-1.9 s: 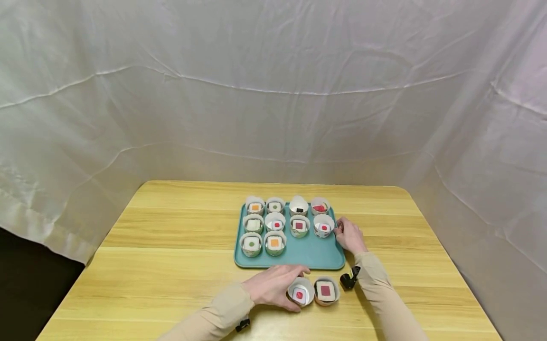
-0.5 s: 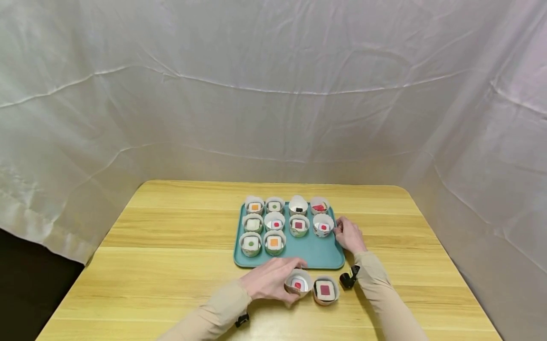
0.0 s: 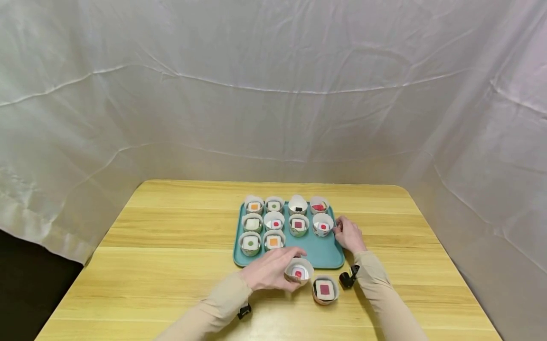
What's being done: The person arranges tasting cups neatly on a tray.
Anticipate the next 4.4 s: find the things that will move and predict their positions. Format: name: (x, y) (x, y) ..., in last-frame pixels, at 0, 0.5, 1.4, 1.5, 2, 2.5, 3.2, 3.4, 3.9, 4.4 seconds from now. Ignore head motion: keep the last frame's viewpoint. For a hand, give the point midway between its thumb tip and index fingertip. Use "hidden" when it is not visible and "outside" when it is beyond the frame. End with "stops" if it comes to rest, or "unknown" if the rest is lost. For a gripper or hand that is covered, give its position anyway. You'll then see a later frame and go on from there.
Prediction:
paper cup with white, red-dot sushi piece: (299, 272) (299, 261) (302, 248) stops
left hand: (303, 271) (304, 260) (306, 247) (307, 246) (307, 246) (307, 247) (306, 244) (306, 244) (273, 213) (234, 211)

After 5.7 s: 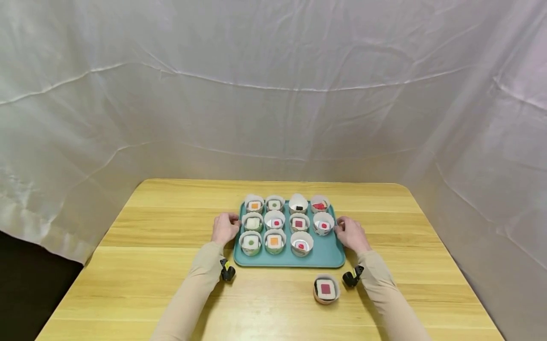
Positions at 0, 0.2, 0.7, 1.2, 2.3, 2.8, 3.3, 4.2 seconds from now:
right hand: (338, 225) (340, 225) (338, 224) (329, 247) (317, 293) (317, 301) (319, 296) (321, 293)

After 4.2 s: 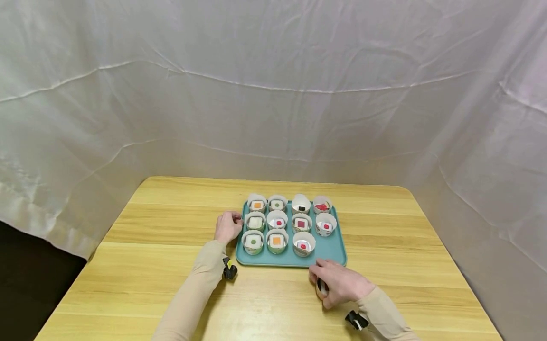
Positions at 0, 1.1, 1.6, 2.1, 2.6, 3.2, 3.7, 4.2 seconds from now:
paper cup with maroon-square sushi piece: (329, 285) (338, 257) (333, 245) stops
right hand: (323, 294) (331, 259) (326, 245) (323, 243) stops

